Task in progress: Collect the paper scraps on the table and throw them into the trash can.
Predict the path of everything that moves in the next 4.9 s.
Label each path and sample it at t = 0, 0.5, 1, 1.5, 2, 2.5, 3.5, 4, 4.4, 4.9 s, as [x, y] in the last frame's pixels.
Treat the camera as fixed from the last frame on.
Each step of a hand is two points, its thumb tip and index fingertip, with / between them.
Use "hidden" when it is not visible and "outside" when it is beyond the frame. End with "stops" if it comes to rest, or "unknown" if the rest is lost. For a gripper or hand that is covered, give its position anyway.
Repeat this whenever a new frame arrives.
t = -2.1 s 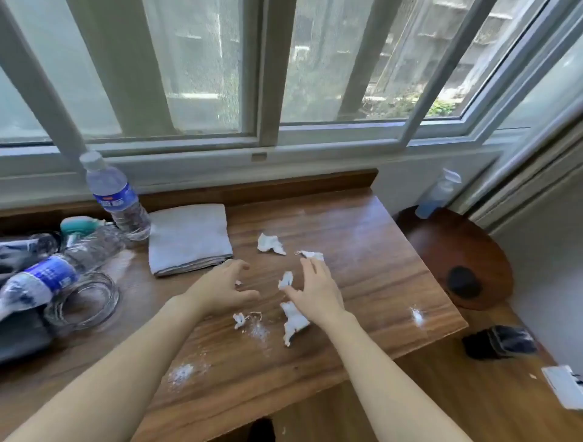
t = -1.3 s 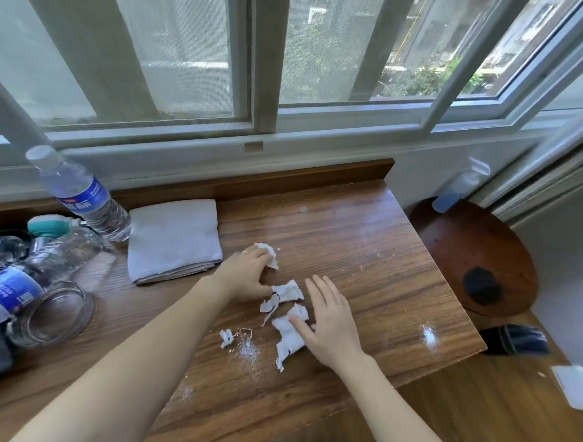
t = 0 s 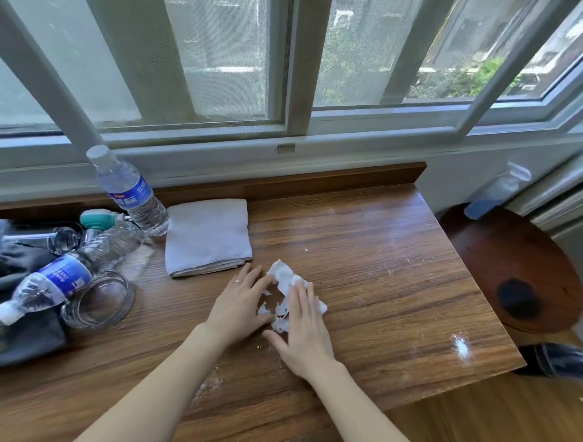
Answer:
white paper scraps: [285, 295] [284, 304] [276, 306] [294, 306] [312, 296] [321, 293] [456, 331] [582, 411] outside outside
left hand: [274, 314]/[272, 272] [271, 314]/[280, 286] [263, 317]/[271, 294] [268, 325]/[273, 293] [272, 322]/[275, 288] [275, 318]/[275, 281] [384, 317]/[394, 288] outside outside outside
right hand: [265, 327]/[301, 282] [277, 337]/[301, 276] [266, 319]/[274, 297] [281, 309]/[285, 307] [314, 295]/[319, 299] [321, 290]/[328, 295] [469, 329]/[464, 337] outside outside outside

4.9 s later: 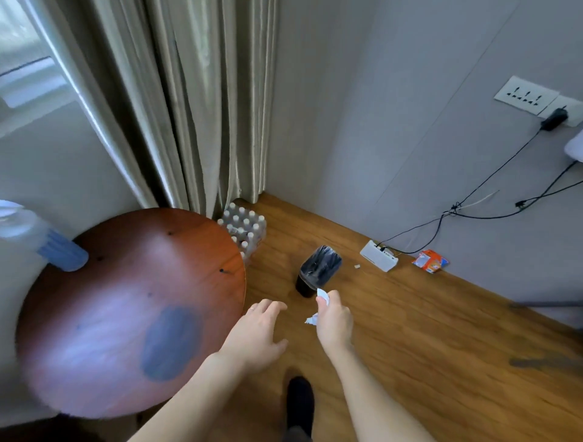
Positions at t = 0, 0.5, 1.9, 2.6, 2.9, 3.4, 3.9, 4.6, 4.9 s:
white paper scraps: [320, 302] [328, 260] hidden hidden hidden hidden hidden hidden hidden
left hand: [288, 337]/[288, 301] [317, 262]/[311, 247] [248, 245]/[233, 228] unknown
right hand: [322, 296]/[325, 301] [330, 257]/[329, 261] [244, 223]/[243, 213] unknown

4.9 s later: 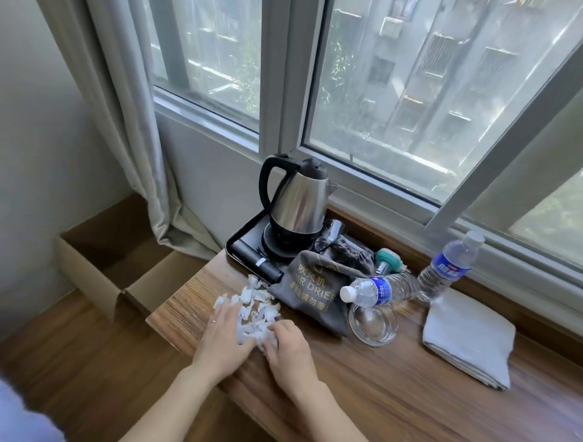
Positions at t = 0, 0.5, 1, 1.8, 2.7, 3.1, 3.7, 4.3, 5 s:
white paper scraps: [254, 313] [254, 326] [251, 336] [244, 332] [279, 319] [300, 317] [398, 370] outside outside
left hand: [253, 334]/[240, 298] [266, 305]/[262, 273] [261, 306]/[270, 297] [234, 340]/[241, 318] [254, 343]/[265, 302] [266, 342]/[272, 310] [369, 375]/[382, 332] outside outside
right hand: [265, 341]/[268, 334] [239, 366]/[272, 302] [234, 359]/[268, 304] [233, 356]/[258, 303] [279, 318]/[277, 323] [296, 317]/[294, 324] [403, 355]/[391, 371] outside outside

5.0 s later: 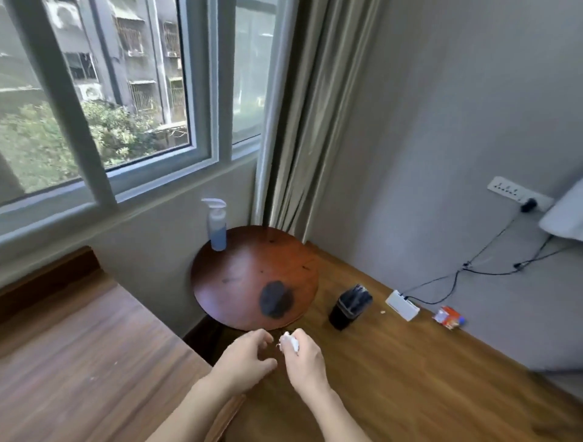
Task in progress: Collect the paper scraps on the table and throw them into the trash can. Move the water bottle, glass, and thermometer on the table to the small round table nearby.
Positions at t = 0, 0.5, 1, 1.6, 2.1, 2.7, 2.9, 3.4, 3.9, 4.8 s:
white paper scraps: [290, 342] [354, 293] [370, 277] [359, 292] hidden hidden hidden hidden hidden hidden
left hand: [276, 361]/[274, 342] [345, 299]/[342, 288] [365, 280]/[360, 273] [354, 288]/[350, 282] [354, 280]/[350, 274] [332, 242]/[326, 237] [312, 244]/[301, 236] [227, 281]/[211, 269] [131, 342]/[103, 334] outside
right hand: [283, 339]/[286, 353] [350, 289]/[351, 300] [368, 275]/[369, 281] [364, 282]/[365, 292] [355, 275]/[357, 279] [331, 239]/[331, 238] [313, 240]/[311, 238] [234, 276]/[231, 268] [138, 333]/[127, 320] outside

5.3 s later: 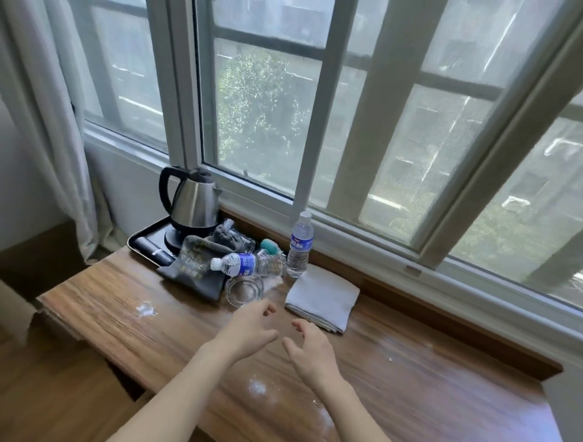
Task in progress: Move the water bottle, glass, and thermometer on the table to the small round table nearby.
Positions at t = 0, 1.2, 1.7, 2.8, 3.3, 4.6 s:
clear water bottle with blue label: [249, 264] [253, 262] [260, 250] [280, 240] [284, 234] [427, 332]
clear water bottle with blue label: [301, 243] [301, 243] [300, 243] [303, 245] [307, 241] [463, 364]
left hand: [278, 330]/[276, 308] [230, 269]/[233, 251] [249, 248]/[251, 237] [284, 249]/[283, 225] [290, 244]/[286, 221] [435, 356]/[444, 313]
right hand: [282, 335]/[292, 316] [260, 259]/[275, 252] [277, 251]/[294, 247] [290, 239]/[313, 228] [296, 239]/[310, 229] [444, 347]/[479, 358]

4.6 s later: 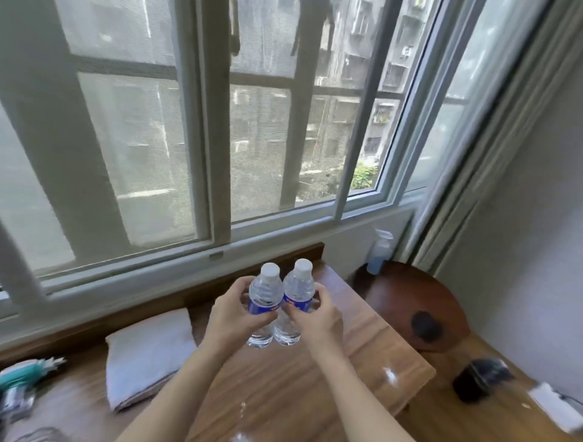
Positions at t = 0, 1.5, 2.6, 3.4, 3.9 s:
clear water bottle with blue label: [263, 305] [439, 263] [418, 243] [413, 247] [419, 239]
clear water bottle with blue label: [295, 302] [447, 271] [424, 251] [422, 251] [433, 241]
left hand: [279, 317]/[264, 281] [443, 274]/[426, 262] [417, 255]/[408, 247] [413, 258]/[395, 248] [399, 250]/[388, 242]
right hand: [280, 304]/[300, 291] [436, 276]/[447, 268] [415, 257]/[423, 253] [415, 258]/[421, 252] [409, 245]/[413, 238]

